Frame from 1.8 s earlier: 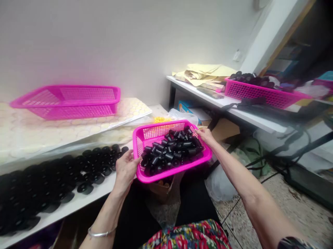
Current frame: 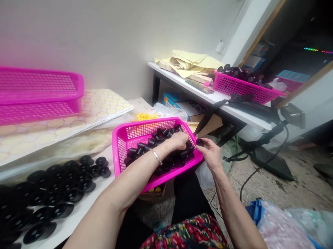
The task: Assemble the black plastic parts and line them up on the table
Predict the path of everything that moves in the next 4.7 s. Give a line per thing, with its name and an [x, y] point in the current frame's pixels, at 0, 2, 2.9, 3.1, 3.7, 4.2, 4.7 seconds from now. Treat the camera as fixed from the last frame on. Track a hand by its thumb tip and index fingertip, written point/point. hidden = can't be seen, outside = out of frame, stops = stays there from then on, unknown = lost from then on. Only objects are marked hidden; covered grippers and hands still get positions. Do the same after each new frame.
black plastic cap: hidden hidden [204, 150] [202, 149] [189, 164] [102, 195] [103, 187]
black plastic cylinder: [200, 142] [217, 149] [211, 153] [207, 153] [188, 157] hidden hidden
right hand: [196, 146]/[200, 140] [214, 152]/[209, 143] [207, 158]/[209, 148] [203, 159]/[203, 149] [183, 170]/[195, 144] [191, 156]/[188, 151] [181, 158]/[172, 153]

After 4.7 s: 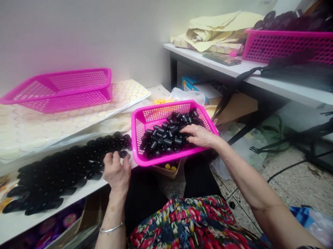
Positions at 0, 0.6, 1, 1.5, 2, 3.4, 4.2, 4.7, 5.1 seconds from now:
black plastic cylinder: hidden hidden [185, 134] [186, 132] [177, 138] hidden hidden hidden hidden
black plastic cap: hidden hidden hidden hidden hidden hidden [169, 135] [163, 135] [162, 143]
black plastic cylinder: hidden hidden hidden hidden hidden [191, 129] [188, 124] [174, 140] [167, 142]
left hand: [128, 154]/[118, 150] [184, 143]/[182, 137] [175, 142]/[172, 133] [184, 144]/[181, 135] [184, 144]/[181, 134] [181, 148]/[179, 148] [177, 137]/[177, 132] [168, 137]/[168, 132] [162, 143]/[171, 147]
right hand: [189, 139]/[181, 134] [188, 133]/[187, 135] [187, 137]/[182, 132] [187, 139]/[186, 128] [178, 152]/[175, 133] [191, 135]/[190, 126] [186, 131]/[186, 121] [176, 146]/[170, 135] [166, 149]/[164, 130]

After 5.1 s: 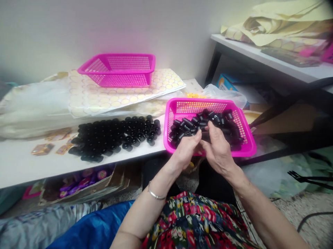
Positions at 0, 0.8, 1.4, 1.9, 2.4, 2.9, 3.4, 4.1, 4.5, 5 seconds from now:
black plastic cap: [200, 135] [145, 146] hidden hidden hidden hidden hidden hidden hidden hidden
black plastic cap: hidden hidden hidden hidden hidden [198, 131] [196, 132] [189, 136] [136, 148] [134, 148]
black plastic cylinder: hidden hidden hidden hidden [202, 123] [206, 128] [211, 126] [196, 134] hidden hidden
left hand: [202, 135]/[208, 142] [150, 147]/[144, 144] [173, 147]/[176, 143] [174, 146]/[178, 147] [175, 137]/[182, 138] [202, 136]/[201, 131] [208, 139]/[199, 130] [195, 140]/[192, 131] [145, 147]/[135, 144] [141, 148]/[130, 145]
right hand: [201, 142]/[208, 122] [192, 132]/[187, 132] [186, 135]/[185, 131] [185, 136]/[182, 135] [200, 129]/[198, 121] [204, 127]/[202, 124] [208, 128]/[207, 122] [200, 143]/[199, 117] [201, 137]/[196, 134] [198, 141]/[197, 136]

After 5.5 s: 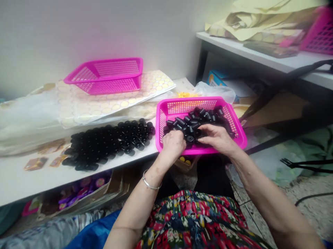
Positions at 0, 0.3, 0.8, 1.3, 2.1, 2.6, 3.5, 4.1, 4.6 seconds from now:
black plastic cap: hidden [182, 134] [186, 136] [172, 130] [161, 131] [162, 130] [163, 131] [169, 129] [166, 130]
left hand: [183, 141]/[180, 139] [188, 138]/[187, 132] [192, 142]/[189, 131] [177, 134]/[173, 123] [168, 132]/[163, 125] [166, 132]/[167, 123] [171, 130]/[170, 128] [174, 129]/[174, 129] [171, 129]/[172, 129]
right hand: [199, 141]/[197, 131] [197, 137]/[195, 130] [199, 139]/[193, 130] [201, 135]/[201, 127] [186, 133]/[185, 132] [186, 132]/[182, 128] [179, 136]/[177, 131] [179, 134]/[180, 126] [175, 137]/[177, 128]

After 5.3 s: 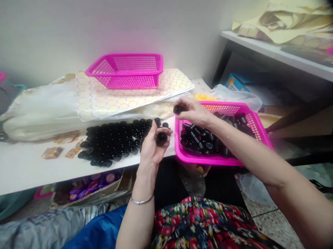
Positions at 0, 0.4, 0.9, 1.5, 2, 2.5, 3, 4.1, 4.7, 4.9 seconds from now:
black plastic cap: [161, 138] [162, 153] [169, 151] [171, 149] [171, 147] [173, 144] [164, 116] hidden hidden hidden
short black plastic cylinder: [178, 109] [176, 113] [173, 116] [171, 119] [171, 119] [171, 119] [171, 119] hidden hidden hidden
black plastic cap: hidden hidden hidden hidden hidden hidden hidden hidden [208, 135] [223, 143]
black plastic cylinder: hidden hidden hidden hidden hidden hidden hidden [207, 124] [249, 133] [242, 142]
left hand: [156, 121]/[168, 131] [168, 159]/[164, 152] [176, 155]/[172, 145] [178, 152]/[174, 146] [183, 150]/[177, 143] [184, 148]/[180, 139] [169, 118]/[165, 112] [188, 137]/[188, 137] [215, 138]/[211, 135] [223, 142]/[223, 137]
right hand: [177, 117]/[174, 110] [168, 110]/[166, 110] [171, 117]/[168, 117] [184, 144]/[183, 140] [181, 141]/[177, 136] [181, 145]/[178, 141] [199, 128]/[202, 127] [210, 128]/[205, 124] [252, 141]/[237, 128] [241, 153]/[234, 136]

